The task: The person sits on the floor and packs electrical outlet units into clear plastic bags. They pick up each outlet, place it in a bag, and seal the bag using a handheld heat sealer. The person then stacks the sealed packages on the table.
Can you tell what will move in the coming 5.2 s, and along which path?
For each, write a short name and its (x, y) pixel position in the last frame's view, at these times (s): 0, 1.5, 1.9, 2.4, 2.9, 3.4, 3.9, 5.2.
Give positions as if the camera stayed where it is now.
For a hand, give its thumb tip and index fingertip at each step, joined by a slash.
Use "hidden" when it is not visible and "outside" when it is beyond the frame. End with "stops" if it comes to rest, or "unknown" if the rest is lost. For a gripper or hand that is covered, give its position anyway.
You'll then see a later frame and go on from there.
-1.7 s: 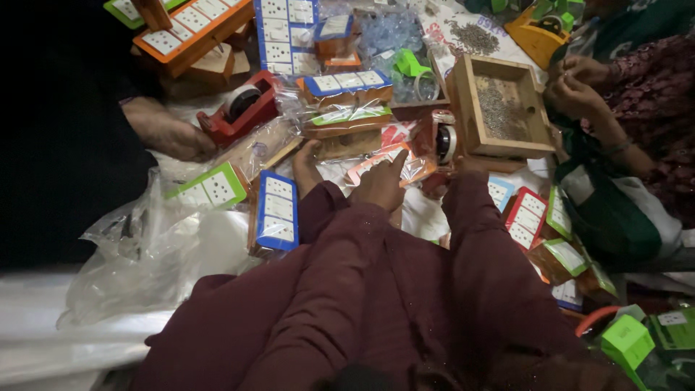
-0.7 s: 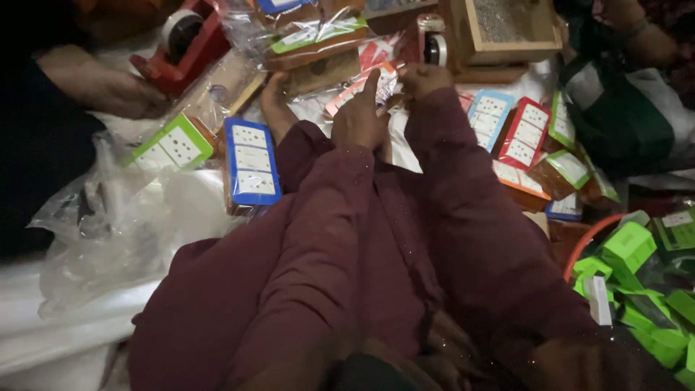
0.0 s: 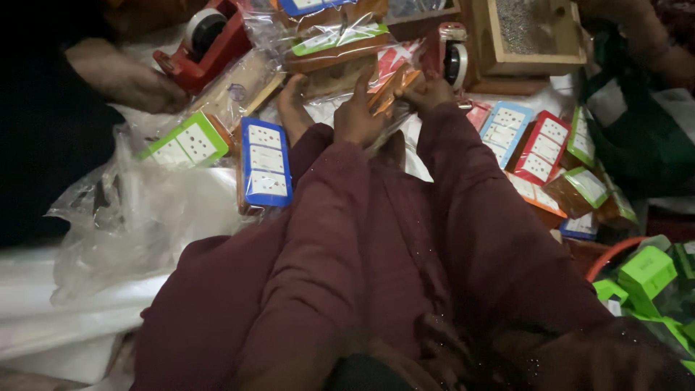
bagged orange and green outlet pack: (391, 96) (399, 99) (398, 114) (404, 112) (414, 112) (413, 112) (410, 110) (405, 105)
left hand: (390, 114)/(368, 66) (407, 115)/(368, 47) (415, 126)/(368, 47) (415, 113)/(371, 55) (423, 124)/(400, 66) (422, 122)/(402, 63) (416, 119)/(393, 57) (414, 110)/(374, 57)
right hand: (396, 90)/(409, 92) (413, 112)/(408, 105) (415, 122)/(412, 116) (422, 104)/(417, 99) (456, 118)/(451, 108) (453, 107)/(459, 97) (436, 111)/(438, 101) (410, 105)/(435, 62)

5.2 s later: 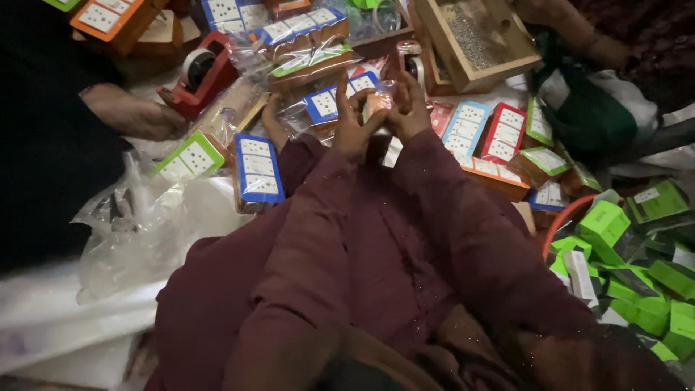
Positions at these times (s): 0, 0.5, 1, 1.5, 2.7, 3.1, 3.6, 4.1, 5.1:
bagged orange and green outlet pack: (376, 111) (358, 116) (372, 132) (372, 134) (398, 144) (398, 137) (410, 141) stops
left hand: (383, 113)/(344, 73) (361, 105)/(326, 72) (376, 104)/(363, 79) (363, 99)/(339, 79) (407, 163)/(410, 113) (412, 156)/(414, 108) (426, 167)/(435, 119) (429, 163)/(437, 117) (427, 161)/(428, 118)
right hand: (381, 110)/(396, 72) (357, 141)/(366, 85) (376, 103)/(375, 100) (372, 118)/(368, 104) (437, 94)/(429, 90) (436, 105)/(438, 104) (421, 103)/(424, 101) (416, 99)/(418, 97) (427, 106)/(431, 99)

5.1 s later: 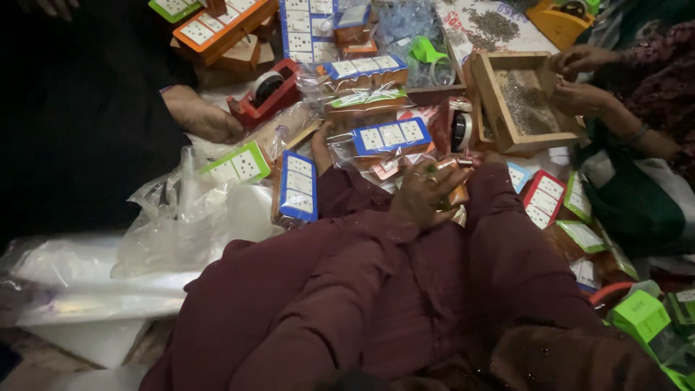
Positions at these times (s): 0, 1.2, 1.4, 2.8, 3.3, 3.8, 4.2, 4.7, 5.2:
bagged orange and green outlet pack: (445, 187) (439, 182) (438, 184) (435, 182) (429, 185) stops
left hand: (460, 212)/(469, 171) (467, 196)/(473, 185) (460, 201)/(471, 188) (467, 199)/(473, 183) (463, 196)/(471, 183) (454, 195)/(468, 178) (459, 199)/(470, 178) (455, 191)/(455, 173) (453, 189)/(460, 182)
right hand: (466, 159)/(472, 153) (463, 167)/(467, 165) (462, 168)/(466, 167) (455, 161)/(457, 161) (479, 135)/(474, 131) (450, 177)/(451, 175) (454, 169)/(449, 170) (442, 170)/(438, 171) (433, 162)/(435, 172)

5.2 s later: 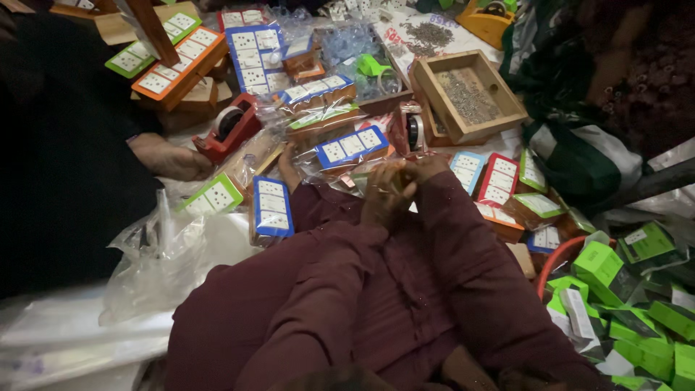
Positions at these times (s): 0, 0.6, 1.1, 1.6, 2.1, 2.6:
bagged orange and green outlet pack: (395, 182) (390, 175) (390, 171) (404, 160) (408, 173) (390, 176)
left hand: (416, 184)/(419, 176) (407, 182)/(403, 159) (400, 170)/(394, 142) (409, 195)/(371, 137) (401, 210)/(383, 154) (393, 205)/(379, 168)
right hand: (396, 163)/(400, 173) (400, 174)/(402, 167) (393, 176)/(399, 150) (424, 149)/(426, 137) (432, 140)/(424, 141) (408, 150)/(412, 154)

